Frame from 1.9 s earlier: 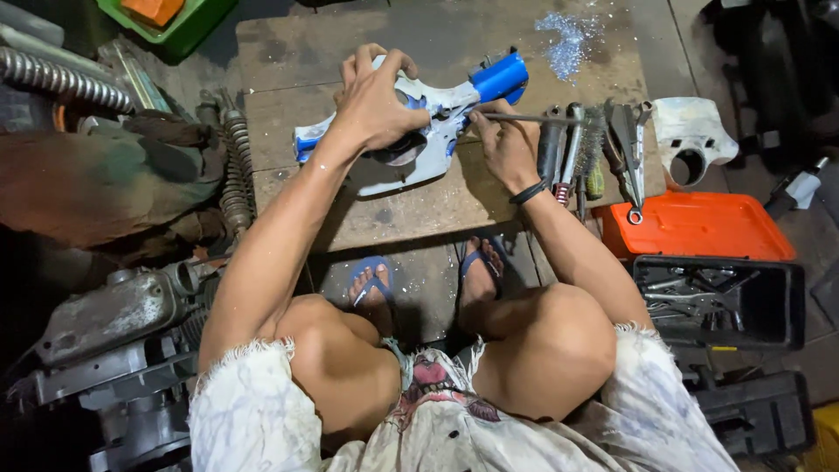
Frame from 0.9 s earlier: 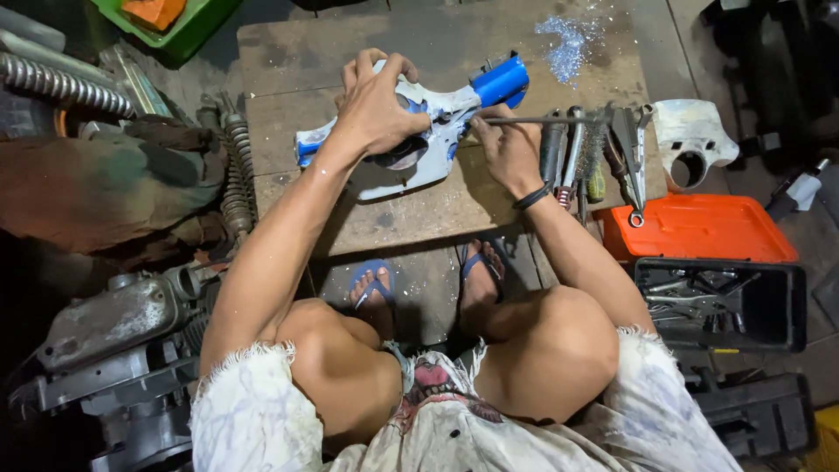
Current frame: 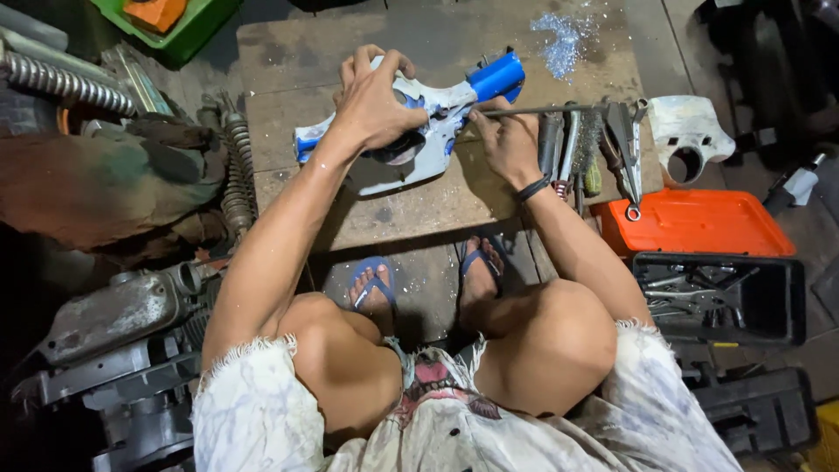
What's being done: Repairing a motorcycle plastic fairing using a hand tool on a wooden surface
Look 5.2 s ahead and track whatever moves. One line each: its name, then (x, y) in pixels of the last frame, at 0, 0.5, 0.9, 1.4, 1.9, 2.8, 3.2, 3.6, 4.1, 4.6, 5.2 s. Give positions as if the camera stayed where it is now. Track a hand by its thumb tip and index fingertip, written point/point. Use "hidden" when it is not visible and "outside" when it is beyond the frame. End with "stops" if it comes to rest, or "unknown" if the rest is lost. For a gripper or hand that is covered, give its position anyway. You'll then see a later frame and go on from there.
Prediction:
long thin metal file: (534, 111) (511, 155) (497, 166) (496, 170) (527, 171) (561, 159) (575, 90) (561, 93) (548, 98) (544, 96) (569, 92)
left hand: (415, 117)/(406, 82) (417, 111)/(405, 79) (428, 109)/(407, 79) (432, 113)/(409, 83) (431, 111)/(407, 77) (439, 172)/(415, 86) (436, 174)/(415, 94) (434, 172)/(416, 99) (438, 180)/(418, 103) (436, 175)/(416, 101) (436, 172)/(415, 110)
right hand: (473, 111)/(474, 113) (466, 118)/(469, 115) (463, 127)/(467, 123) (474, 125)/(481, 119) (512, 123)/(519, 120) (549, 123)/(525, 135) (550, 119)/(544, 139) (541, 123)/(547, 148) (545, 124)/(530, 127) (540, 127)/(537, 128) (549, 126)/(549, 121)

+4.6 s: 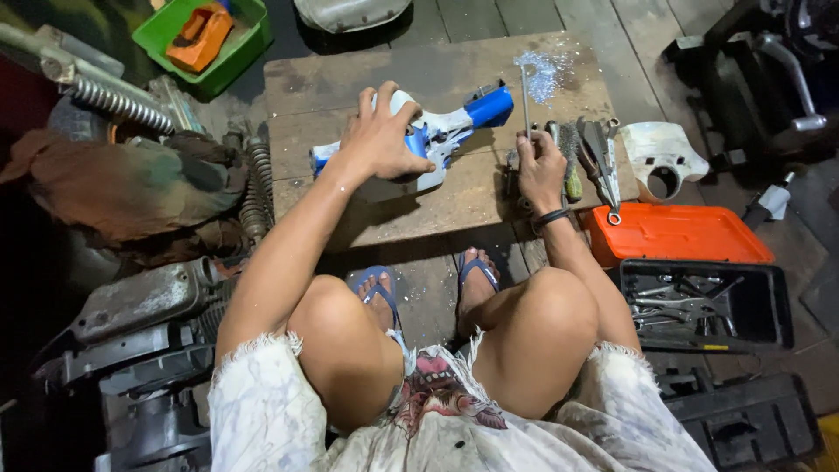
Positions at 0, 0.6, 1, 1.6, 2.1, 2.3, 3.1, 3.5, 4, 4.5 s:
blue and white handlebar fairing: (414, 138) (413, 138) (420, 151) (422, 149) (418, 143) (420, 143) (392, 121) stops
long thin metal file: (526, 113) (546, 108) (543, 109) (534, 108) (525, 101) (527, 104) (485, 127) (477, 129) (476, 137) (481, 118)
left hand: (433, 172)/(417, 112) (433, 170)/(415, 120) (426, 191)/(423, 135) (431, 188)/(427, 120) (396, 134)/(399, 110) (384, 108)/(386, 100) (377, 88)/(373, 94) (377, 102)/(367, 93) (391, 116)/(380, 76) (392, 120)/(383, 103)
right hand: (523, 138)/(521, 140) (531, 137)/(531, 134) (520, 133)/(530, 122) (516, 133)/(526, 129) (514, 123)/(520, 128) (516, 124)/(523, 132) (477, 149)/(496, 153) (471, 155)/(492, 156) (471, 159)/(492, 159) (491, 141)/(494, 140)

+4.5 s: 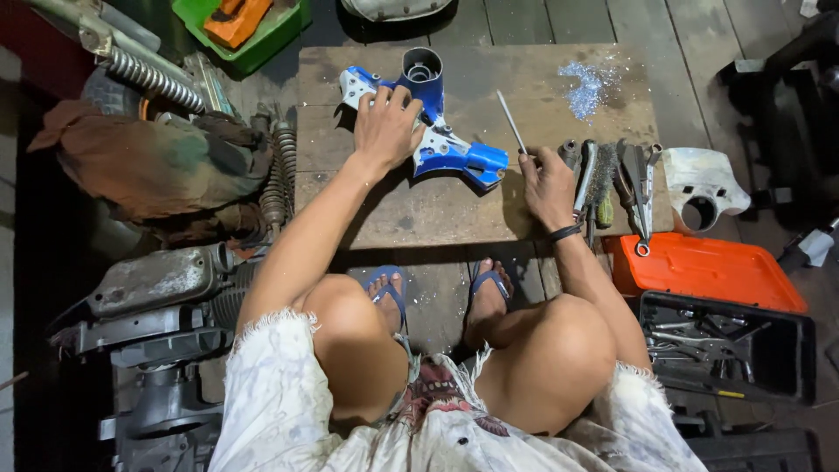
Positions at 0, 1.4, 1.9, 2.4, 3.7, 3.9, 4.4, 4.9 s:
blue and white handlebar fairing: (419, 127) (403, 136) (400, 135) (401, 136) (407, 128) (411, 128) (407, 140) (406, 141)
long thin metal file: (515, 131) (508, 181) (520, 174) (526, 162) (532, 161) (529, 170) (533, 182) (532, 184)
left hand: (422, 124)/(415, 106) (405, 179)/(422, 135) (412, 187)/(414, 134) (414, 193)/(415, 134) (438, 179)/(426, 131) (436, 181)/(428, 132) (432, 188)/(426, 137) (435, 191)/(425, 138)
right hand: (523, 156)/(525, 155) (473, 172)/(457, 157) (480, 170)/(464, 161) (461, 163)/(459, 162) (483, 160)/(480, 156) (484, 167)/(483, 162) (487, 178)/(467, 169) (494, 179)/(469, 169)

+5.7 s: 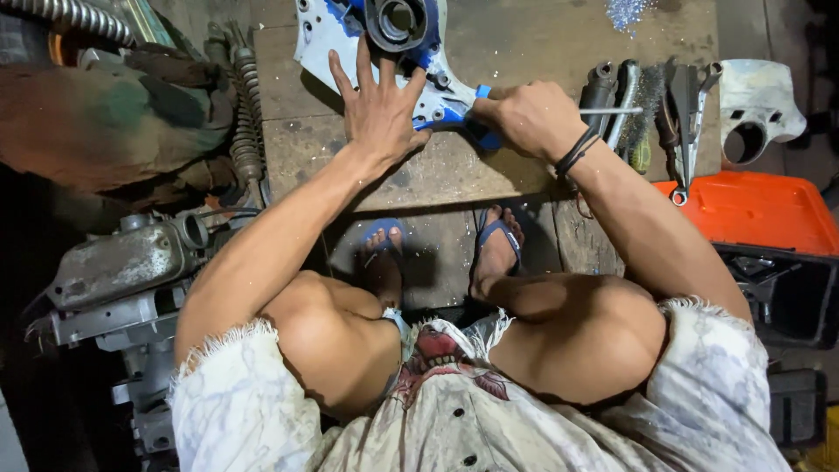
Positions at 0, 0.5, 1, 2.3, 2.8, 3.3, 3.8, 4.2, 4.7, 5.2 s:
long thin metal file: (556, 111) (549, 114) (538, 111) (533, 117) (536, 117) (531, 116) stops
right hand: (493, 112)/(482, 106) (481, 117)/(477, 110) (469, 114)/(481, 108) (466, 114)/(477, 104) (465, 115)/(474, 107) (467, 114)/(471, 101) (466, 112)/(474, 101) (466, 109)/(471, 98) stops

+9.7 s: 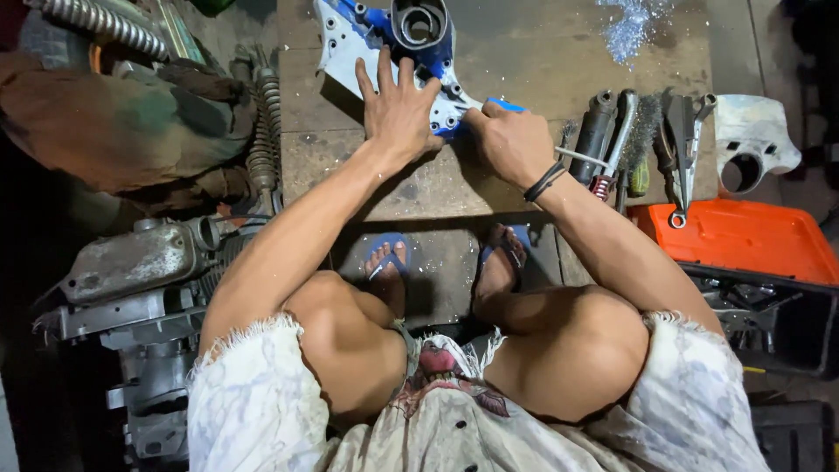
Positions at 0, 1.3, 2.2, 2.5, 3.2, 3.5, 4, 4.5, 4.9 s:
long thin metal file: (532, 138) (537, 137) (548, 143) (553, 141) (537, 142) (544, 121) (588, 42) (558, 26) (551, 55)
right hand: (483, 131)/(479, 124) (489, 124)/(482, 117) (497, 114)/(501, 110) (502, 116)/(501, 110) (536, 100)/(523, 85) (551, 74)/(541, 67) (515, 69)/(515, 80) (496, 71)/(502, 84) (490, 82)/(498, 92)

